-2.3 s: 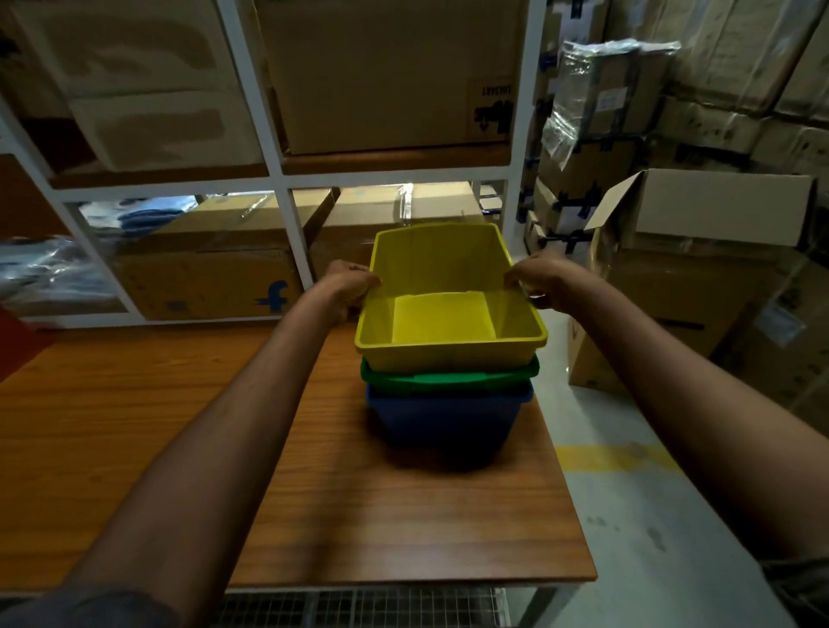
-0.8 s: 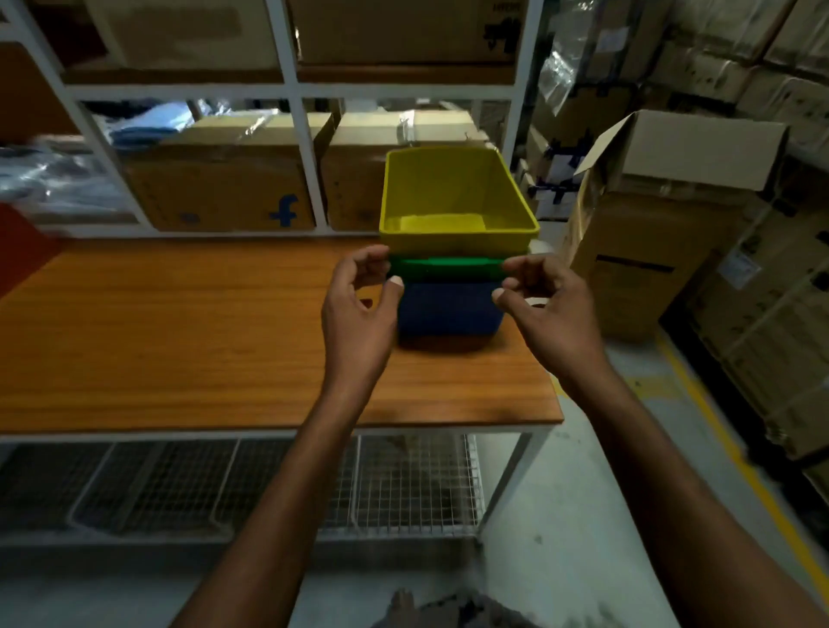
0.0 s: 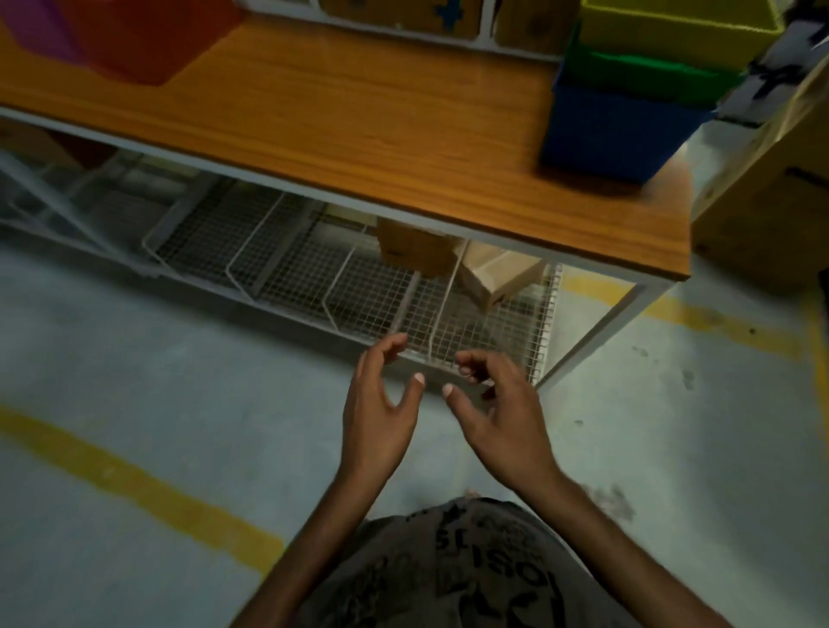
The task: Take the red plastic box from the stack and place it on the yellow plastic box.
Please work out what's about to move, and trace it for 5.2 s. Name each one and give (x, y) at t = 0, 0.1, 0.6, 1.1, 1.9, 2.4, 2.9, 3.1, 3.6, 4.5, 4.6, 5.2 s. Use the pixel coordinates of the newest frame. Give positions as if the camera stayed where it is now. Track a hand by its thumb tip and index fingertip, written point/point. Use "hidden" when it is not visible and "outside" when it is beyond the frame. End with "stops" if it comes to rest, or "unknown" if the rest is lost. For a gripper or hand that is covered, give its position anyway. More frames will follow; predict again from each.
red plastic box: (155, 32) (155, 32) (155, 32) (155, 32) (155, 32) (155, 32) (155, 32) (172, 28) outside (101, 14) (106, 13) (115, 48)
left hand: (421, 376)/(408, 334) (380, 394)/(360, 349) (94, 436)/(73, 406) outside outside outside (50, 31)/(45, 4) (74, 38)/(68, 12) outside outside outside outside
right hand: (448, 386)/(455, 361) (405, 403)/(413, 374) (126, 425)/(129, 403) (7, 313)/(9, 296) outside outside (86, 36)/(106, 18) (110, 50)/(138, 29) outside outside outside outside

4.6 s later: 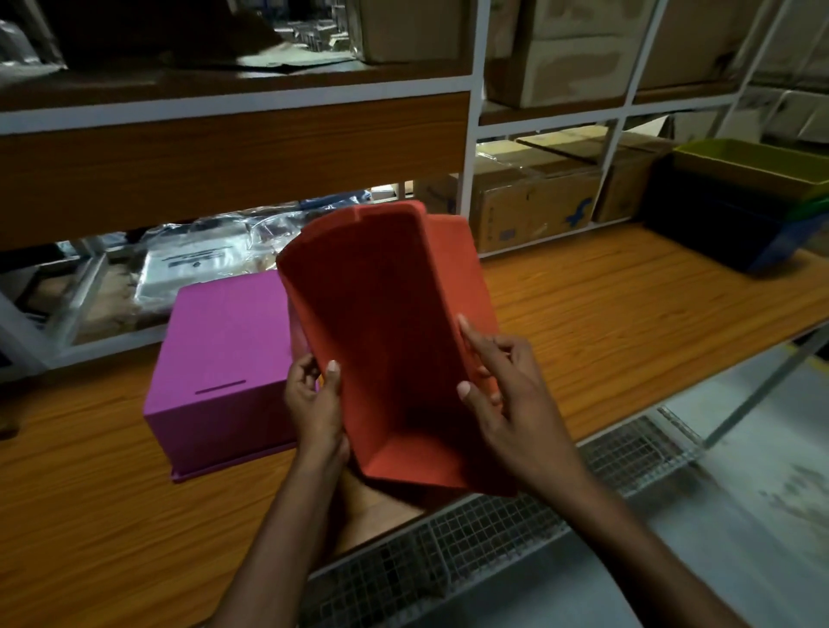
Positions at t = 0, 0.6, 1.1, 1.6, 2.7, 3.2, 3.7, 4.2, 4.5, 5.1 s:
red plastic box: (395, 347) (453, 375) (560, 397) (809, 595) outside outside outside outside outside outside
left hand: (338, 369)/(331, 357) (368, 343)/(379, 326) (481, 410)/(479, 356) (727, 577)/(722, 512) outside outside outside outside outside outside
right hand: (462, 388)/(465, 316) (532, 352)/(515, 323) (690, 468)/(691, 392) outside outside outside outside outside outside outside

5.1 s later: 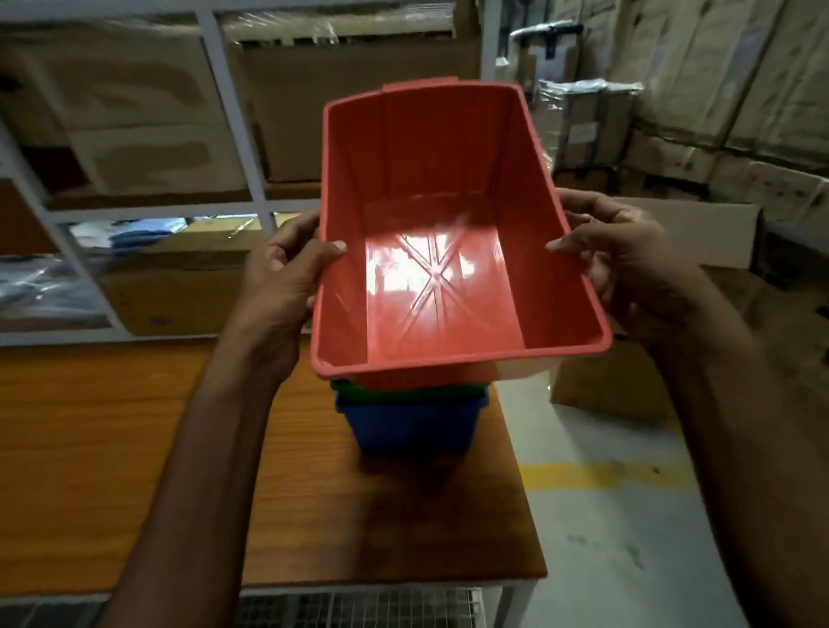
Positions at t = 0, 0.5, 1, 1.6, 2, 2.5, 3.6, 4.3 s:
red plastic box: (447, 236) (403, 216) (407, 270) (414, 302) (414, 296) (413, 195) (435, 223) (391, 169)
left hand: (339, 244)/(339, 209) (319, 235)/(316, 202) (332, 264)/(337, 253) (349, 303)/(349, 297) (346, 288)/(347, 281) (299, 173)/(307, 188) (304, 190)/(286, 172) (295, 170)/(289, 148)
right hand: (548, 253)/(537, 202) (481, 238)/(474, 197) (474, 272)/(459, 251) (468, 301)/(467, 293) (472, 286)/(477, 280) (493, 216)/(485, 187) (465, 134)/(462, 116) (483, 162)/(480, 137)

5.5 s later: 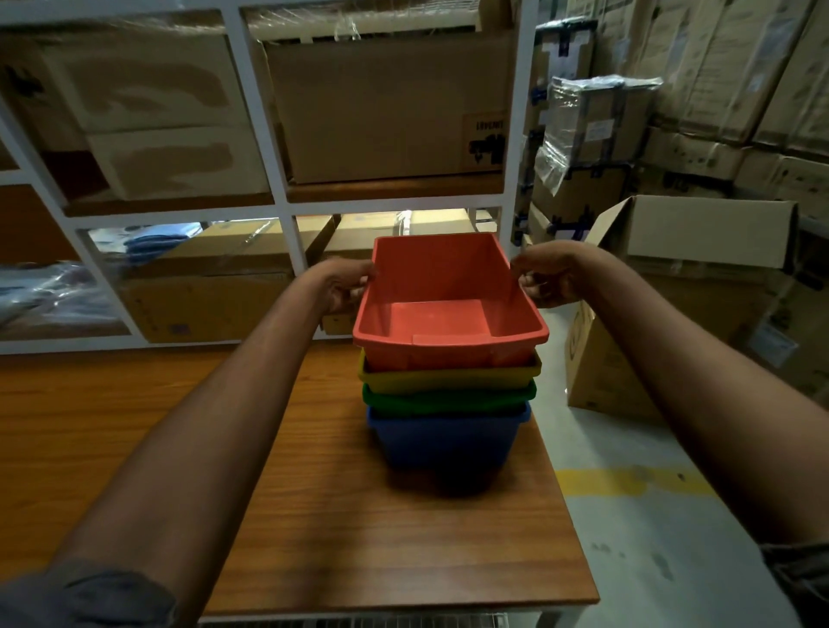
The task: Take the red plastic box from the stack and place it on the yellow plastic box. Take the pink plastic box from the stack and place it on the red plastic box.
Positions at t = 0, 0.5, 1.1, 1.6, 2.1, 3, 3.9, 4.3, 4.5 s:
red plastic box: (447, 302) (449, 302) (453, 280) stops
left hand: (377, 277)/(377, 278) (371, 266)/(366, 252) (363, 362)/(352, 329) outside outside unknown
right hand: (511, 279)/(512, 280) (517, 275)/(522, 259) (513, 358)/(504, 333) outside outside outside outside outside outside

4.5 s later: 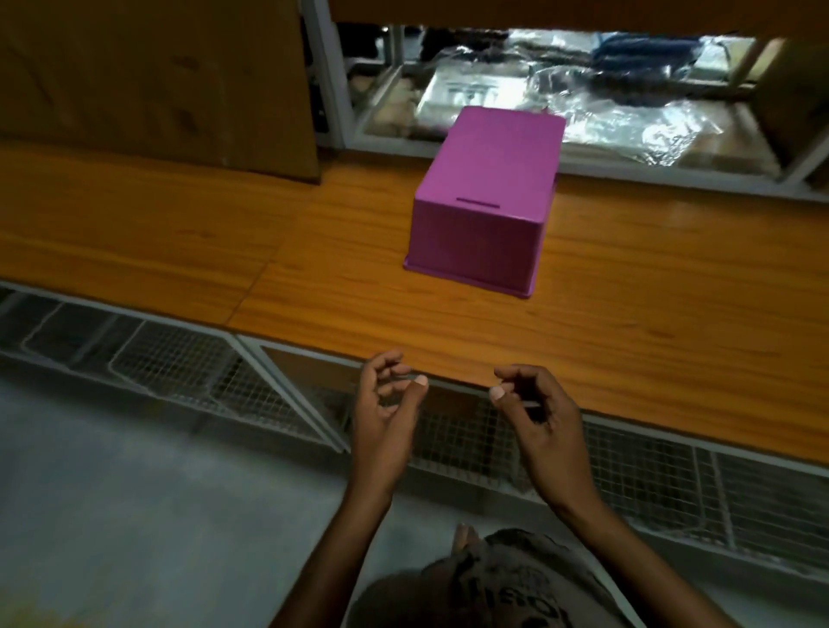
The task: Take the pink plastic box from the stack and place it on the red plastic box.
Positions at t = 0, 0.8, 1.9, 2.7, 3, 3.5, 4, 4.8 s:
pink plastic box: (487, 197) (492, 196) (487, 85) (465, 176) (473, 243) (513, 232) (620, 324) outside
left hand: (420, 372)/(403, 349) (426, 253)/(416, 212) (325, 97)/(318, 69) (343, 138)/(352, 131) (373, 151)/(385, 156) (389, 195)/(395, 162) (473, 283)/(489, 244) outside
right hand: (497, 384)/(497, 371) (463, 264)/(515, 245) (550, 18)/outside (509, 187)/(525, 119) (528, 232)/(515, 204) (555, 300)/(594, 223) (658, 483)/(767, 421) outside

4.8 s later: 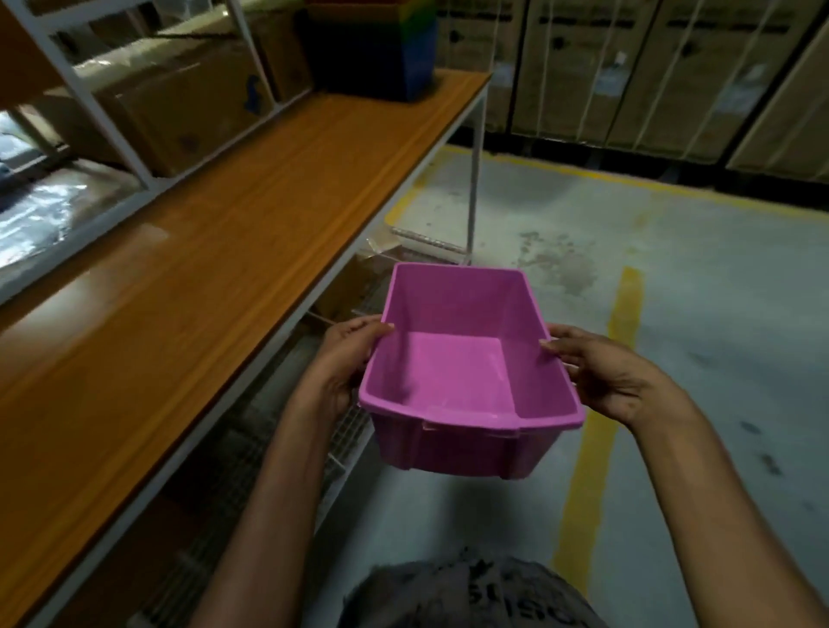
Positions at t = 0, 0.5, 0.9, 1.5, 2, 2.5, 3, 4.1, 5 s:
pink plastic box: (466, 366) (543, 273) (563, 187) (593, 71) outside outside outside outside outside
left hand: (393, 330)/(401, 321) (483, 255)/(486, 243) (508, 183)/(514, 164) (550, 88)/(548, 62) outside outside outside outside outside
right hand: (541, 349)/(532, 328) (608, 286)/(598, 270) (620, 211)/(619, 192) (637, 91)/(639, 69) outside outside outside outside outside

